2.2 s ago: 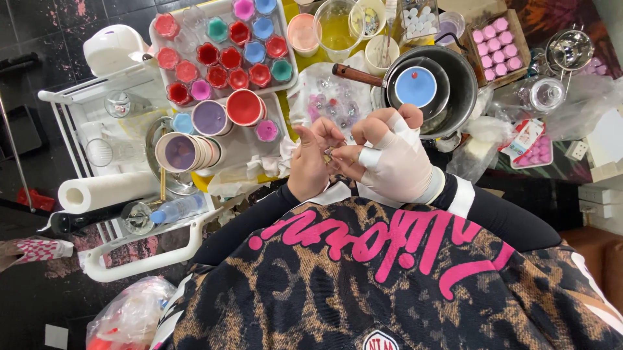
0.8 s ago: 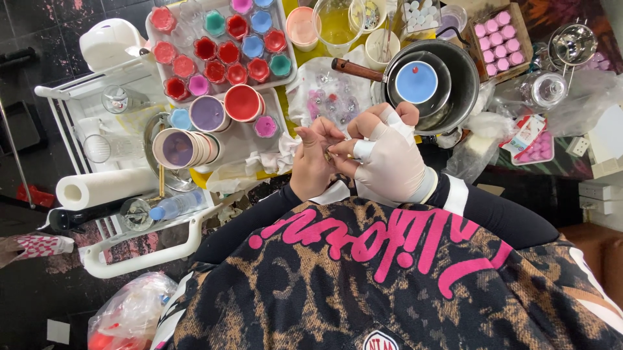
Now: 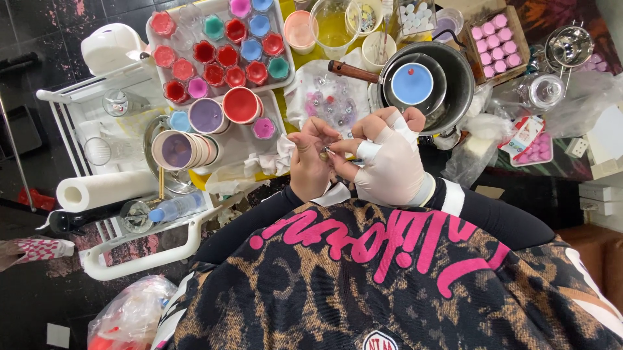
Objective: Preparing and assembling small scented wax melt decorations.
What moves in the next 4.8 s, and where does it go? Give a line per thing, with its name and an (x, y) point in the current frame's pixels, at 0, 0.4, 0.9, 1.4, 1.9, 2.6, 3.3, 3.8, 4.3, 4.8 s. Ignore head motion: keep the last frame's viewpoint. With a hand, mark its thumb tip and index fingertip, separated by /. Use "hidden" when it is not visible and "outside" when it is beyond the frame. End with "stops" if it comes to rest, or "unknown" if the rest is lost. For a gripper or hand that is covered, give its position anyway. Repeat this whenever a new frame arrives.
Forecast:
small clear plastic candle cup: (324, 151) (324, 151) (324, 152) (324, 153) (324, 154) (324, 160) (324, 157) (326, 157) (333, 156) (346, 150)
left hand: (289, 137)/(330, 135) (291, 136)/(331, 135) (289, 138)/(330, 136) (291, 136)/(331, 138) (289, 131)/(329, 139) (287, 128)/(327, 139) (290, 128)/(328, 139) (294, 127)/(330, 140) (304, 125)/(344, 143) (312, 123)/(320, 146)
right hand: (336, 159)/(337, 148) (336, 161)/(337, 150) (335, 161)/(333, 151) (333, 162)/(334, 155) (331, 162)/(334, 153) (329, 179)/(321, 157) (334, 176)/(322, 162) (333, 175)/(328, 159) (337, 177)/(324, 139) (345, 168)/(344, 129)

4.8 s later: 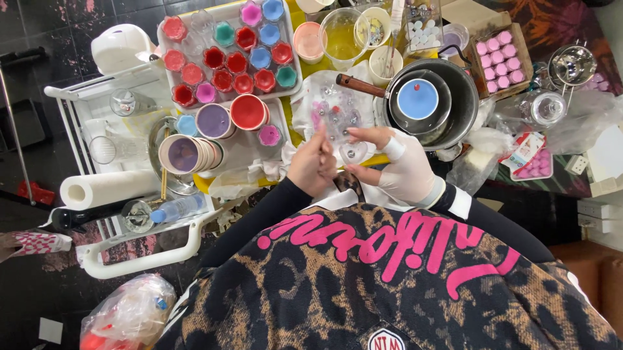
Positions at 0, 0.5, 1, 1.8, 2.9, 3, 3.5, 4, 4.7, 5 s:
small clear plastic candle cup: (352, 153) (363, 162) (367, 171) (332, 114) hidden hidden hidden hidden hidden hidden
left hand: (317, 126)/(324, 148) (312, 97)/(321, 103) (327, 98)/(327, 89) (309, 111)/(310, 99) (302, 137)/(312, 122) (305, 137)/(312, 117) (312, 143)/(323, 119) (294, 140)/(308, 124) (255, 186)/(262, 216) (227, 222)/(237, 244)
right hand: (350, 171)/(351, 132) (360, 182)/(361, 150) (363, 185)/(366, 157) (338, 133)/(334, 111) (329, 113)/(324, 95) (328, 120)/(325, 101) (341, 144)/(337, 127) (343, 146)/(340, 130) (309, 171)/(304, 162) (279, 190)/(271, 184)

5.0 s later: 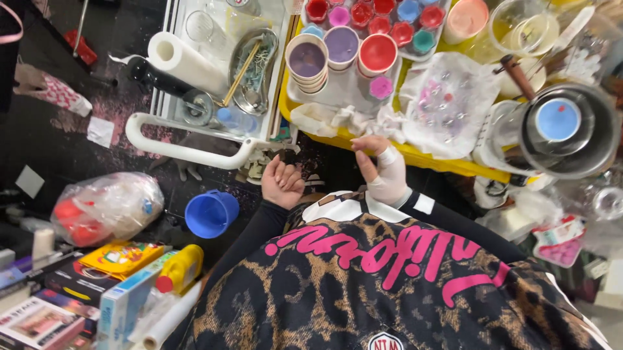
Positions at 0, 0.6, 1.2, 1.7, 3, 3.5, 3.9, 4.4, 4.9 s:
thin pick stick: hidden hidden hidden hidden (392, 135) (412, 136) (410, 140) (421, 154) (428, 151)
left hand: (277, 156)/(276, 180) (239, 161)/(248, 166) (229, 150)/(243, 147) (244, 145)/(264, 143) (340, 80)/(329, 60) (330, 61)/(338, 46) (335, 64)/(344, 81) (358, 60)/(379, 76) (344, 51)/(380, 56)
right hand: (359, 154)/(357, 145) (344, 148)/(341, 141) (343, 150)/(340, 141) (355, 143)/(354, 133) (403, 134)/(398, 138) (426, 138)/(418, 140) (428, 142)/(421, 144) (441, 156)/(432, 155) (446, 155)/(437, 156)

